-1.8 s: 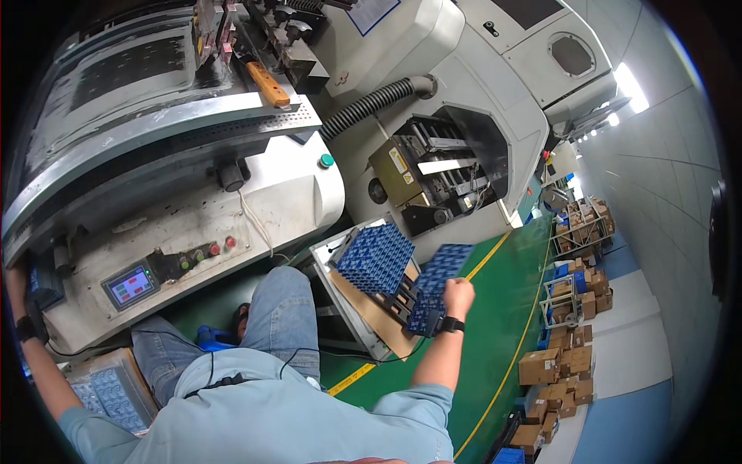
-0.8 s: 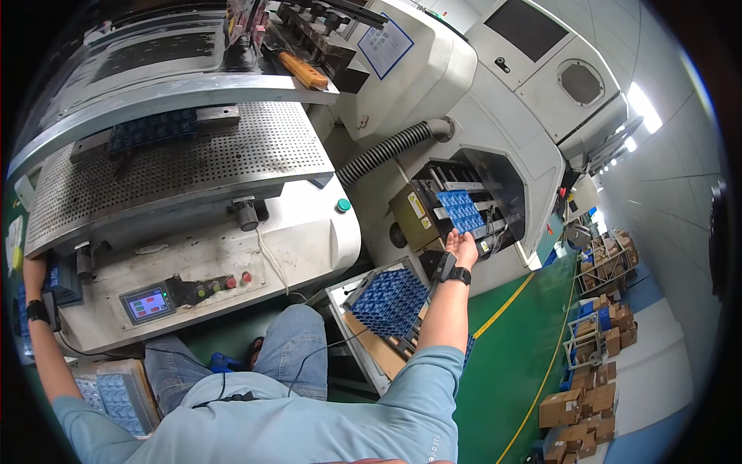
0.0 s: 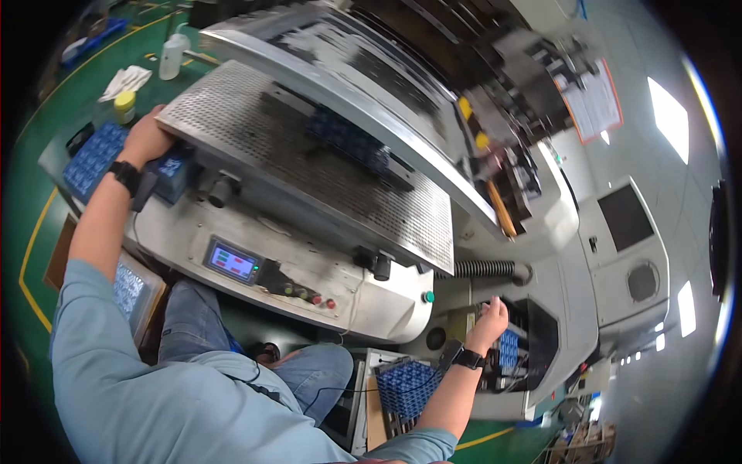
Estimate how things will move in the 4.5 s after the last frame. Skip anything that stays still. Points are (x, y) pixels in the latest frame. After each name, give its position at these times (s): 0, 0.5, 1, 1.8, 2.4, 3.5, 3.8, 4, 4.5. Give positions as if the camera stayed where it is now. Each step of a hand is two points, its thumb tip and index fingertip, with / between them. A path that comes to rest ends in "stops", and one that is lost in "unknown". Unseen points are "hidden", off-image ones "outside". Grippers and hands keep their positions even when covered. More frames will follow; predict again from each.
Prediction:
blue circuit board panel: (348, 139) (348, 139) (355, 136) (437, 248) stops
blue circuit board panel: (172, 164) (172, 164) (172, 164) (172, 164) (145, 119) (310, 120) (356, 146) (347, 143) (346, 138)
right hand: (494, 299)/(489, 300) (398, 187)/(396, 177) (402, 174)/(396, 182) (470, 270)/(464, 269) (447, 278)/(448, 271) (373, 184)/(390, 169) (372, 185)/(384, 170) stops

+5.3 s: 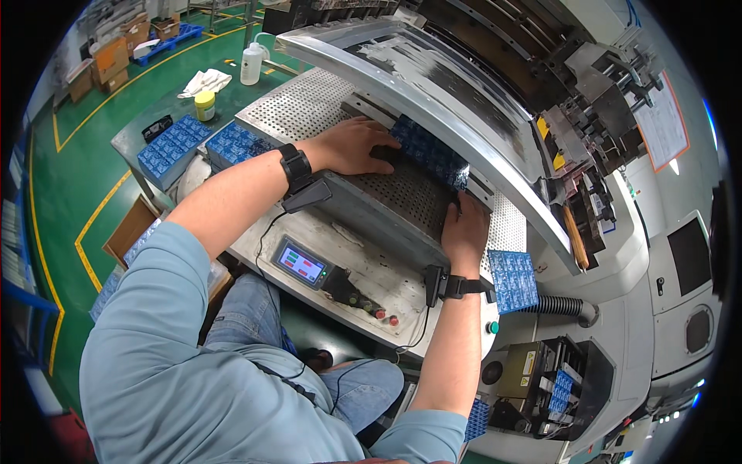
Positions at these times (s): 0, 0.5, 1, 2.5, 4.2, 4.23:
left hand: (387, 170)/(395, 144) (388, 171)/(397, 144) (388, 171)/(396, 143) (403, 184)/(407, 149) (250, 108)/(250, 97) (251, 108)/(251, 97)
right hand: (455, 205)/(463, 191) (455, 206)/(464, 192) (453, 206)/(463, 192) (444, 200)/(463, 186) (519, 323)/(518, 319) (526, 322)/(522, 317)

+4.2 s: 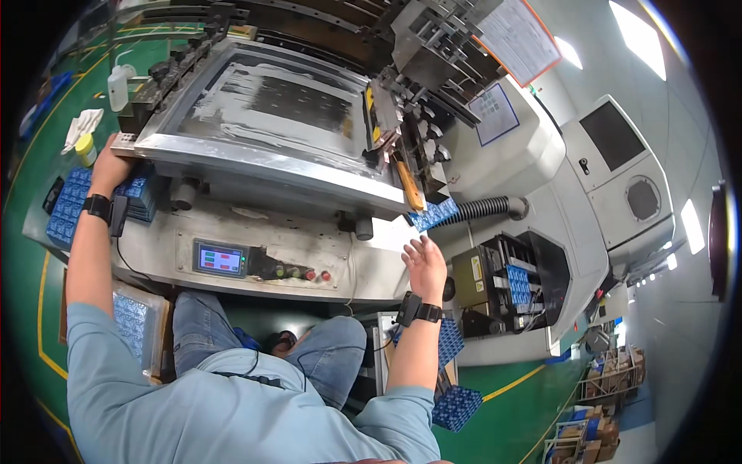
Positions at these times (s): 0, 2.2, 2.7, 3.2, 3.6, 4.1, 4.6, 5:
blue circuit board panel: (434, 213) (463, 400) (458, 403) (453, 395) hidden hidden hidden hidden
blue circuit board panel: (137, 186) (137, 186) (137, 186) (137, 186) (137, 186) (129, 164) (105, 123) (121, 106)
right hand: (425, 244)/(422, 240) (465, 412)/(461, 414) (457, 415)/(456, 417) (457, 401)/(461, 408) (401, 336)/(400, 330) (352, 314)/(348, 316) stops

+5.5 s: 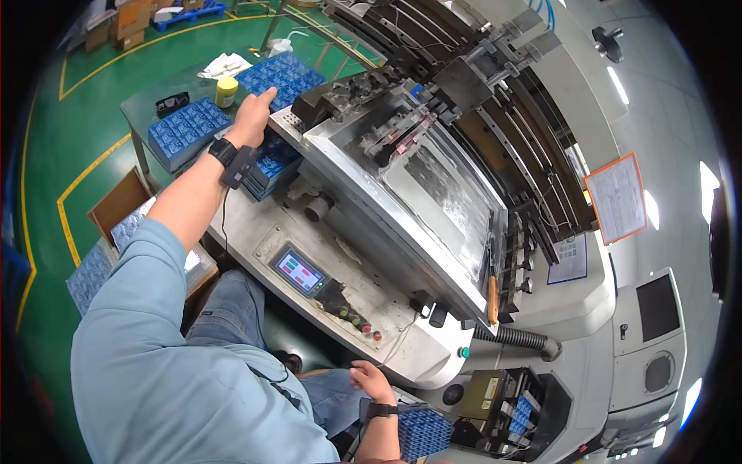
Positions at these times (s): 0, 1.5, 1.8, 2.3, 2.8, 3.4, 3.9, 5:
blue circuit board panel: hidden (429, 229) (453, 298) (455, 306) stops
blue circuit board panel: (278, 79) (272, 106) (275, 105) (274, 89) (412, 207) stops
left hand: (269, 88)/(275, 103) (265, 122)/(266, 132) (267, 120)/(262, 129) (262, 99)/(265, 108) (396, 186)/(400, 180) (376, 212)/(378, 195) (377, 221)/(388, 195) unknown
right hand: (356, 367)/(356, 362) (461, 261)/(456, 264) (477, 330)/(471, 334) (489, 336)/(489, 331) (421, 253)/(433, 244) (419, 251)/(429, 242) stops

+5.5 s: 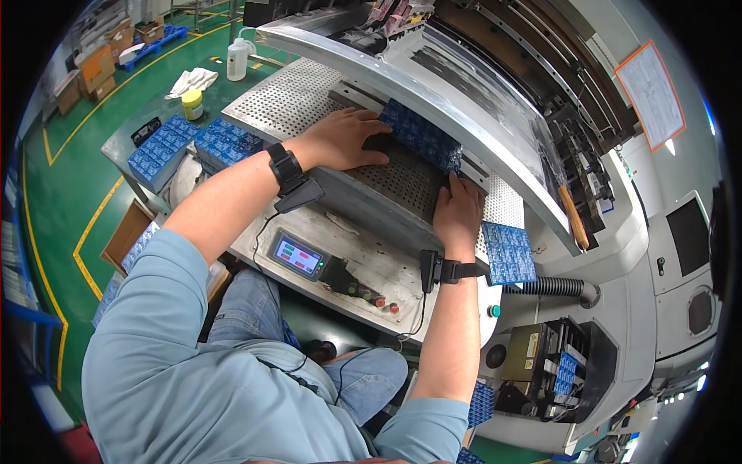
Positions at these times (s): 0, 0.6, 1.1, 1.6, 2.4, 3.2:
blue circuit board panel: (509, 253) (509, 253) (509, 253) (509, 253) (509, 253) (552, 268)
left hand: (384, 159)/(387, 126) (395, 166)/(396, 134) (399, 168)/(397, 133) (231, 73)/(224, 61) (239, 107)/(241, 96) (241, 96)/(240, 85)
right hand: (447, 190)/(455, 174) (447, 189)/(457, 175) (444, 186)/(454, 169) (427, 318)/(435, 309) (500, 310)/(514, 307) (548, 275)/(539, 277)

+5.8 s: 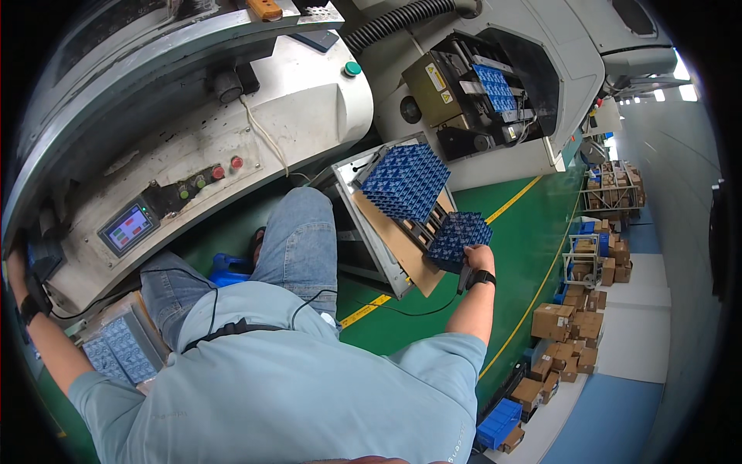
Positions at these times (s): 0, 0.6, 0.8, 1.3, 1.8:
blue circuit board panel: (463, 233) (486, 262) stops
right hand: (484, 258)/(486, 262) (296, 208)/(299, 208) (288, 209)/(292, 210) (285, 197)/(286, 200) (279, 195)/(278, 196)

